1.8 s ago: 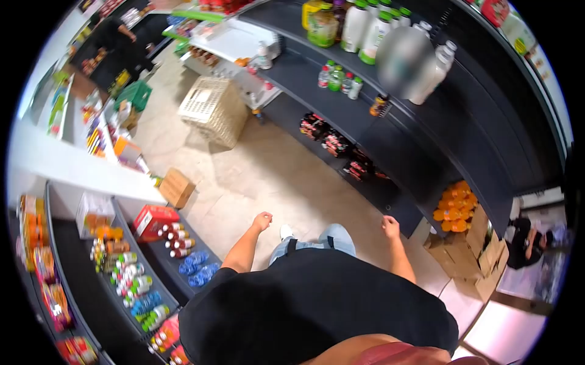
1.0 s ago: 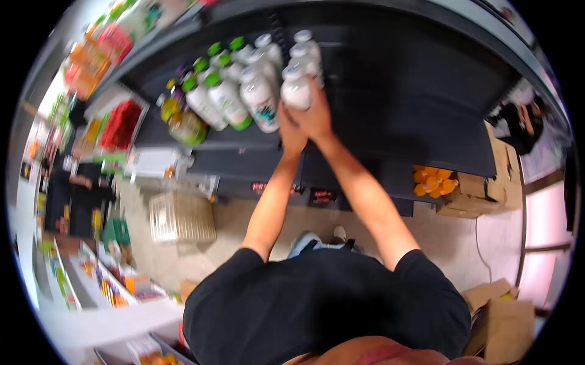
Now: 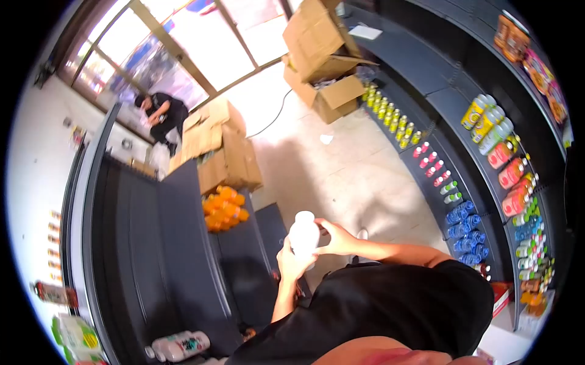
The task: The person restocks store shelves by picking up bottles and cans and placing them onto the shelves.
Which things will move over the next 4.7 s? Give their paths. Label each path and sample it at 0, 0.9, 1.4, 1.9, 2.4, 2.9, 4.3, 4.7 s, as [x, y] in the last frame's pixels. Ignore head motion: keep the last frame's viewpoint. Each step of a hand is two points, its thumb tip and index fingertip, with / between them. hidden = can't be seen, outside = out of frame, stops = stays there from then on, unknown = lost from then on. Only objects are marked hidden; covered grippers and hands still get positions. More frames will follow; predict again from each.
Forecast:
white coconut drink bottle: [304, 235] [407, 160] [418, 113] [424, 39] outside [488, 14] [492, 19] [492, 19]
left hand: [316, 254]/[296, 234] [413, 168]/[408, 158] [417, 119]/[414, 101] [417, 49]/[415, 35] outside [485, 17]/[483, 7] [442, 59]/[445, 60] [378, 93]/[377, 96]
right hand: [314, 252]/[310, 222] [410, 183]/[423, 166] [406, 124]/[422, 115] [415, 40]/[430, 33] outside [485, 18]/[495, 18] [445, 9]/[447, 7] [410, 137]/[410, 140]

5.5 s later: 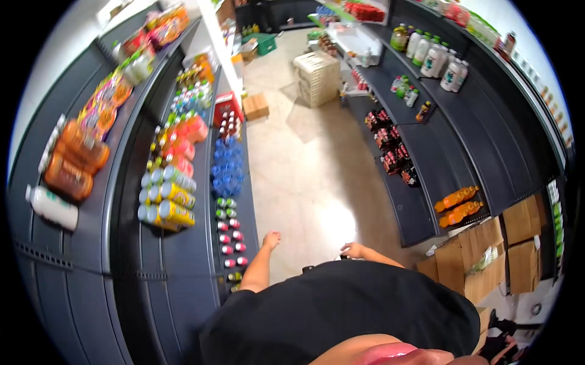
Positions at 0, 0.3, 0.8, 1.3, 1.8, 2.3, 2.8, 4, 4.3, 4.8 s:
white coconut drink bottle: [451, 75] [451, 75] [451, 75] [451, 75] [451, 75] [451, 73] [448, 76] [402, 85] [367, 123] [348, 193]
left hand: [280, 230]/[281, 230] [305, 223]/[307, 224] [329, 205]/[326, 210] [370, 125]/[372, 127] [384, 125]/[384, 127] [429, 84]/[430, 80] [446, 83]/[442, 69] [411, 97]/[405, 91] [380, 133]/[363, 133] [367, 202]/[348, 210]
right hand: [341, 254]/[340, 251] [391, 237]/[389, 238] [384, 229]/[381, 232] [407, 119]/[406, 117] [450, 72]/[463, 75] [453, 60]/[460, 59] [449, 64]/[455, 63] [397, 67]/[397, 64] [369, 112]/[361, 109] [358, 178]/[342, 175]

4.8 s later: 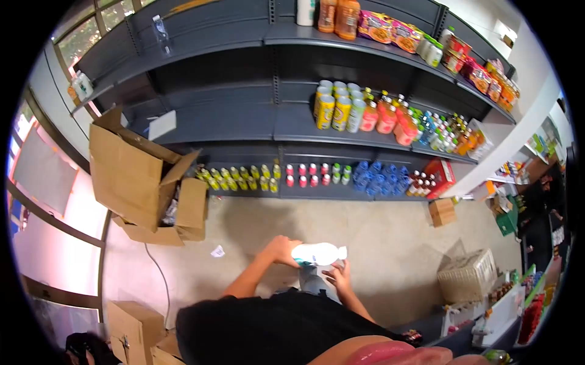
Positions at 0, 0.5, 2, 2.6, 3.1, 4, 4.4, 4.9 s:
white coconut drink bottle: [317, 255] [275, 164] [305, 10] [307, 9] [304, 13] stops
left hand: [301, 268]/[300, 248] [289, 176]/[276, 164] [305, 16]/[301, 10] [304, 21]/[300, 10] [275, 64]/[273, 69] [325, 200]/[326, 203] [309, 208]/[307, 207] [334, 225]/[331, 223]
right hand: [331, 270]/[341, 257] [285, 184]/[283, 159] [303, 21]/[308, 13] [297, 19]/[301, 19] [318, 202]/[323, 200] [305, 220]/[307, 220] [276, 284]/[274, 282] [274, 295]/[273, 292]

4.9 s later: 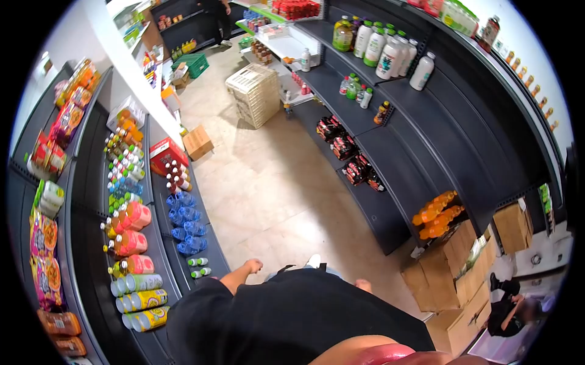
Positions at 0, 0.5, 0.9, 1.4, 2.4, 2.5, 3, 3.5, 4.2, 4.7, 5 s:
white coconut drink bottle: [422, 71] [422, 71] [422, 71] [422, 71] [412, 102] [410, 108] [372, 132] [323, 206] [244, 289] [150, 320] outside
left hand: [264, 264]/[263, 267] [334, 222]/[337, 222] [328, 177]/[328, 179] [306, 170]/[308, 174] [415, 96]/[417, 83] [412, 103]/[414, 92] [374, 130]/[368, 118] [340, 210]/[320, 211] [255, 280]/[239, 295] [192, 332]/[171, 344] outside
right hand: [357, 278]/[356, 280] [363, 231]/[362, 229] [374, 146]/[374, 143] [430, 59]/[437, 54] [407, 90]/[410, 89] [404, 101]/[407, 100] [372, 124]/[376, 120] [323, 207]/[318, 203] [279, 285]/[249, 281] [183, 327]/[162, 319] outside/[94, 362]

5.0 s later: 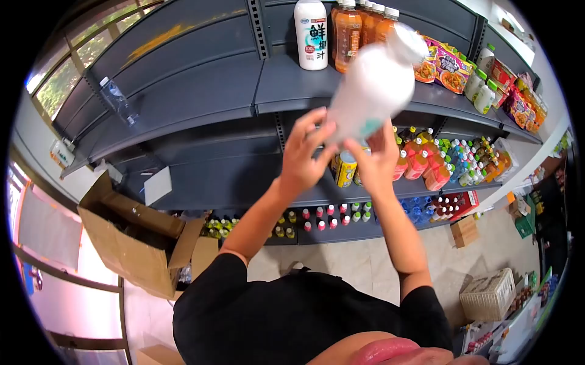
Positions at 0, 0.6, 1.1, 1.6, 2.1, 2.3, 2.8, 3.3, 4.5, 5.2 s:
white coconut drink bottle: [373, 89] [314, 38] stops
white coconut drink bottle: hidden hidden hidden hidden hidden hidden hidden hidden outside [282, 305]
left hand: [335, 146]/[333, 121] [317, 86]/[305, 53] [327, 165]/[327, 166] [320, 273]/[315, 273] [436, 315]/[437, 316] [426, 330]/[424, 331] [430, 348]/[428, 344] unknown
right hand: [343, 140]/[372, 104] [308, 70]/[337, 45] [371, 201]/[378, 184] outside [350, 358]/[347, 357] outside unknown

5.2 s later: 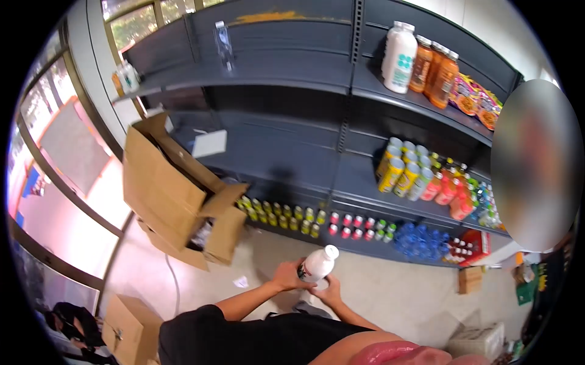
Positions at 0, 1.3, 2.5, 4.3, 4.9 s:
white coconut drink bottle: [316, 265] [346, 35] [345, 35] hidden hidden
left hand: [315, 284]/[308, 261] [345, 41]/[344, 30] [344, 78]/[354, 80] [400, 359]/[397, 360] outside
right hand: [308, 289]/[317, 271] [343, 47]/[359, 39] [324, 252]/[331, 254] outside unknown

